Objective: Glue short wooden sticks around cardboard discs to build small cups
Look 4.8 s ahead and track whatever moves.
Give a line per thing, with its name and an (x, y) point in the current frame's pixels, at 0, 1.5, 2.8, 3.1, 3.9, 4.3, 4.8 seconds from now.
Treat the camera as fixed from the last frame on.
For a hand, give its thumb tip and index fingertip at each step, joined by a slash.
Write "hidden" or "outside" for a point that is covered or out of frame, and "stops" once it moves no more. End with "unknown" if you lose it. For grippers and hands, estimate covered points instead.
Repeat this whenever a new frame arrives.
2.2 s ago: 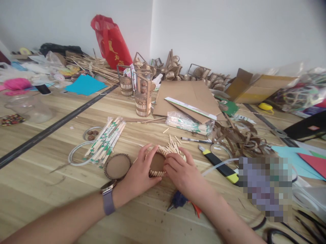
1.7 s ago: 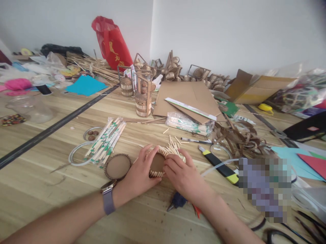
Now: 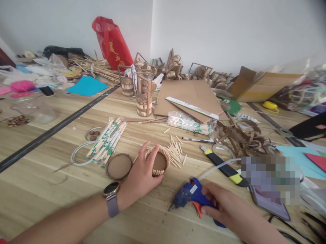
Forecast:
blue hot glue gun: (195, 195) (195, 186) (191, 186) (191, 186) (190, 186) (190, 186) (204, 190)
right hand: (207, 206)/(204, 201) (187, 192)/(183, 184) (184, 190)/(181, 184) (183, 190)/(181, 185) (183, 190)/(182, 186) (183, 190)/(181, 186) (200, 186)/(200, 206)

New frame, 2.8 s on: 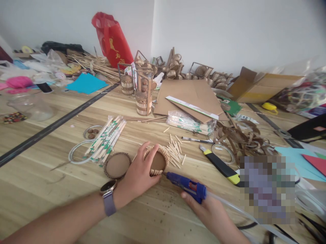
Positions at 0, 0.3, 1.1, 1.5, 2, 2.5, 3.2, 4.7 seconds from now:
blue hot glue gun: (190, 186) (189, 186) (189, 186) (189, 186) (203, 190) (192, 203) stops
right hand: (182, 190)/(179, 184) (181, 190)/(179, 184) (182, 190)/(180, 186) (182, 190)/(179, 185) (198, 186)/(198, 206) (197, 167)/(191, 169) (187, 164)/(183, 167) (166, 171)/(166, 174)

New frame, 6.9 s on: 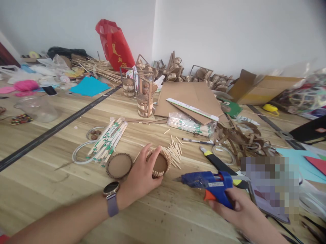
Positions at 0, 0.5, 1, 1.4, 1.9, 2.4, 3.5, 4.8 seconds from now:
blue hot glue gun: (210, 184) (196, 189) (191, 190) (190, 190) (190, 190) (190, 191) (192, 210) (192, 210)
short wooden stick: hidden hidden hidden hidden hidden hidden (183, 163) (173, 170)
right hand: (206, 197)/(207, 196) (188, 196)/(186, 191) (182, 196)/(186, 197) (182, 196)/(186, 198) (181, 196)/(188, 199) (181, 196)/(188, 200) (186, 165)/(185, 169) (173, 171)/(168, 175)

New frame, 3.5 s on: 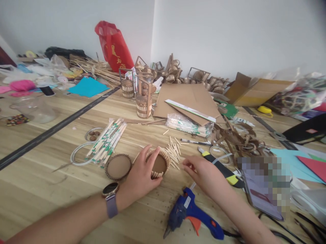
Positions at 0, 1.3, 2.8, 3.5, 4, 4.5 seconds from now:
short wooden stick: (181, 164) (172, 170) hidden hidden hidden hidden
right hand: (184, 166)/(184, 169) (172, 171)/(167, 175) (165, 172)/(164, 178) (165, 172)/(165, 175) stops

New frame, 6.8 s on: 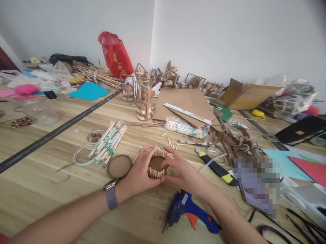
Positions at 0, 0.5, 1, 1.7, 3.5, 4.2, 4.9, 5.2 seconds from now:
cardboard cup ringed with wooden sticks: (158, 165) (160, 163) (171, 154) (154, 130) (152, 132) stops
blue hot glue gun: (187, 206) (187, 206) (187, 206) (187, 206) (187, 206) (187, 206) (187, 205) (198, 193)
rimmed brown cardboard disc: (120, 167) (120, 167) (120, 167) (120, 167) (120, 167) (120, 167) (125, 174) (134, 185)
short wooden stick: hidden hidden hidden (143, 149) (143, 149) (157, 158) (160, 160) (160, 160)
left hand: (161, 176)/(157, 146) (162, 175)/(158, 148) (151, 160)/(154, 165) (159, 169)/(151, 175) (142, 128)/(141, 124) (149, 160)/(155, 156) (122, 182)/(132, 160) (117, 196)/(142, 170)
right hand: (164, 178)/(162, 172) (165, 172)/(164, 173) (176, 158)/(176, 157) (155, 135)/(154, 133) (204, 192)/(197, 185) (202, 193)/(193, 185) (202, 212)/(197, 210) (208, 204)/(201, 193)

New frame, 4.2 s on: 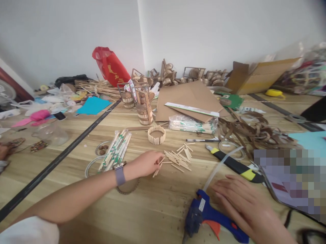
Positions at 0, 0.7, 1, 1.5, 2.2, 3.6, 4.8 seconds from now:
blue hot glue gun: (206, 213) (205, 212) (216, 198) (230, 203) (226, 207) (220, 200) (210, 219)
rimmed brown cardboard disc: (127, 184) (133, 188) (142, 200) (156, 200) (164, 200) (168, 190) (164, 188)
left hand: (158, 166)/(164, 161) (134, 192)/(141, 168) (131, 208)/(152, 178) (144, 208)/(164, 179) (172, 210)/(171, 175) (171, 205)/(176, 177) (167, 202)/(174, 175)
right hand: (221, 197)/(209, 189) (225, 219)/(219, 217) (230, 209)/(220, 196) (233, 210)/(229, 201) (209, 205)/(213, 211) (206, 200)/(211, 205) (200, 221)/(210, 228)

